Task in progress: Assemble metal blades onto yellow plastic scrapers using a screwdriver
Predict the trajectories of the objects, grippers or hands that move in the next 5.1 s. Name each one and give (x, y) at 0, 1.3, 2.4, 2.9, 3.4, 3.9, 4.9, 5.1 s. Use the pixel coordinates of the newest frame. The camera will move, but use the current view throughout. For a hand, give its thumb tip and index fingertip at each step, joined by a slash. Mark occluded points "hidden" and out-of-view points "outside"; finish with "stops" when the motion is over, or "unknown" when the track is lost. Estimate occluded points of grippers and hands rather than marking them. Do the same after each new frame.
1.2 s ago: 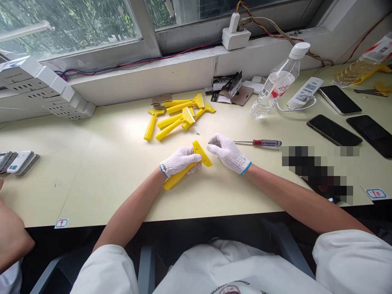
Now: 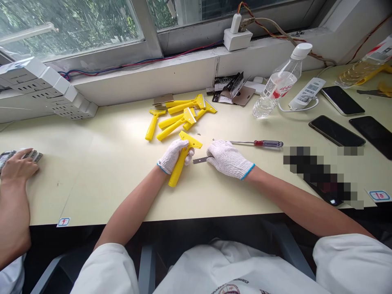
yellow plastic scraper: (182, 158) (183, 158) (183, 159) (186, 165) (189, 172) stops
metal scraper blade: (203, 159) (208, 162) (214, 148) (215, 154) (213, 160) (212, 160) stops
yellow plastic clamp plate: (190, 141) (192, 142) (193, 143) (201, 153) (206, 162) stops
left hand: (191, 142)/(190, 147) (193, 143)/(191, 149) (194, 144)/(193, 150) (201, 157)/(199, 163) (207, 167)/(202, 174) (208, 168)/(206, 173) (204, 169)/(202, 176) (206, 166)/(206, 172)
right hand: (209, 157)/(211, 157) (217, 162)/(214, 160) (215, 144)/(216, 137) (210, 145)/(208, 145) (207, 154)/(204, 154) (206, 154)/(204, 155) (206, 158)/(202, 156) (206, 158)/(202, 156)

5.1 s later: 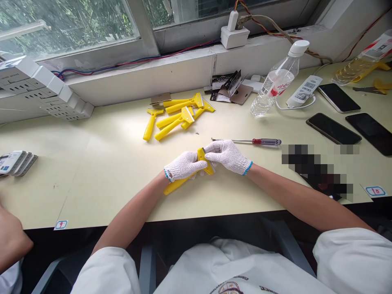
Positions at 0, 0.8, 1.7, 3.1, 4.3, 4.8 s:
right hand: (205, 157)/(201, 155) (206, 156)/(202, 155) (207, 161)/(201, 156) (214, 145)/(213, 144) (202, 155)/(204, 158) (203, 157)/(202, 149)

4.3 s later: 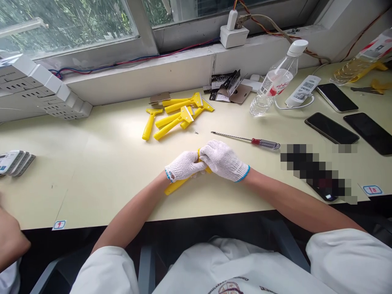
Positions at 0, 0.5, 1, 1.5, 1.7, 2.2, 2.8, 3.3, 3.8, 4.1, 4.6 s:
yellow plastic scraper: (190, 174) (190, 174) (190, 174) (192, 160) (192, 160) (190, 160) (185, 156) (187, 157) (188, 159) stops
metal scraper blade: hidden hidden hidden hidden hidden (214, 164) (211, 162) (209, 147) stops
yellow plastic clamp plate: (204, 162) (205, 162) (206, 162) (210, 155) (210, 155) (227, 188) stops
left hand: (206, 166)/(204, 173) (205, 167)/(202, 174) (205, 167)/(202, 173) (197, 160)/(202, 147) (197, 160)/(202, 146) (195, 159)/(201, 144) (190, 155)/(195, 140) (192, 157)/(196, 141) (195, 159)/(200, 143) (196, 159)/(201, 144) (198, 158)/(201, 148)
right hand: (202, 155)/(204, 158) (202, 156)/(202, 148) (203, 156)/(202, 156) (208, 146)/(209, 145) (209, 143)/(208, 145) (209, 144)/(208, 146) (212, 167)/(219, 163) (212, 152)/(217, 155) stops

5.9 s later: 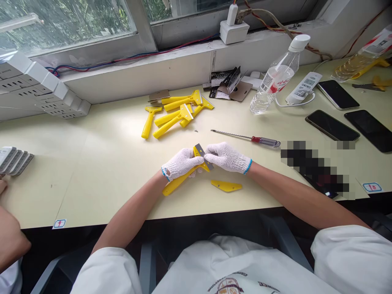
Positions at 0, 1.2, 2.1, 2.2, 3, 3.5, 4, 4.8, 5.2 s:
yellow plastic scraper: (186, 172) (180, 162) (181, 167) (182, 168) (188, 173) stops
metal scraper blade: (204, 156) (193, 144) (197, 149) (199, 151) (204, 155) (206, 153) (208, 154) stops
yellow plastic clamp plate: (227, 186) (223, 184) (220, 168) (217, 158) (209, 155) (206, 157) (205, 156) (204, 158) (205, 160)
left hand: (205, 161)/(206, 166) (197, 148)/(192, 152) (198, 152)/(196, 158) (200, 154)/(197, 160) (209, 161)/(207, 165) (209, 159)/(207, 163) (209, 160)/(207, 164) (208, 160)/(206, 165) (210, 167)/(207, 167)
right hand: (207, 157)/(214, 161) (228, 187)/(227, 180) (211, 163)/(220, 163) (210, 153)/(221, 154) (203, 152)/(211, 156) (204, 151)/(208, 157) (205, 149)/(210, 153) (203, 157)/(212, 159) (204, 162)/(209, 162)

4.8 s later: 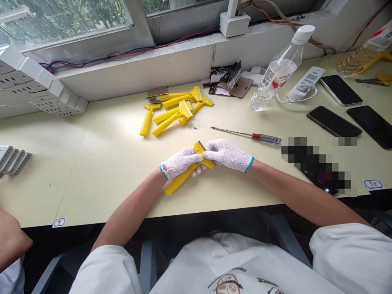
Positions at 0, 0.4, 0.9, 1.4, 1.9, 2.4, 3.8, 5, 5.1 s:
yellow plastic scraper: (187, 169) (188, 171) (192, 155) (188, 156) (185, 152) (189, 154) (179, 146) (191, 160) (191, 161)
metal scraper blade: (206, 151) (207, 153) (213, 142) (209, 143) (205, 143) (209, 145) hidden (194, 133) (195, 134)
yellow plastic clamp plate: (204, 156) (204, 157) (209, 146) (206, 147) (202, 143) (205, 146) (191, 137) (194, 139) (195, 140)
small metal screw: hidden hidden hidden (212, 127) (212, 127) (214, 123) hidden (209, 137) (209, 138)
left hand: (207, 158)/(205, 163) (210, 165)/(207, 165) (197, 158)/(200, 140) (194, 154)/(202, 151) (190, 151)/(198, 148) (194, 152)/(199, 147) (187, 144)/(194, 132) (203, 148)/(198, 156) (203, 148)/(198, 158)
right hand: (203, 155)/(212, 157) (204, 160)/(209, 160) (205, 147)/(214, 148) (204, 144)/(212, 148) (215, 136)/(215, 138) (216, 134)/(214, 124) (214, 135)/(211, 129) (215, 140)/(211, 140) (215, 141)/(211, 142)

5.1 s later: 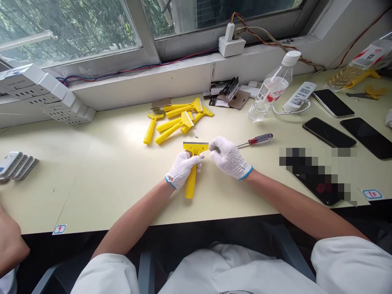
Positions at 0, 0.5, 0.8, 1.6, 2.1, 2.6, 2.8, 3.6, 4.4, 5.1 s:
left hand: (204, 157)/(199, 166) (205, 159)/(200, 169) (206, 159)/(200, 168) (206, 161)/(199, 169) (207, 163)/(200, 170) stops
right hand: (215, 150)/(212, 151) (213, 155)/(207, 154) (212, 154)/(207, 154) (209, 152)/(206, 151) (208, 155)/(205, 155) stops

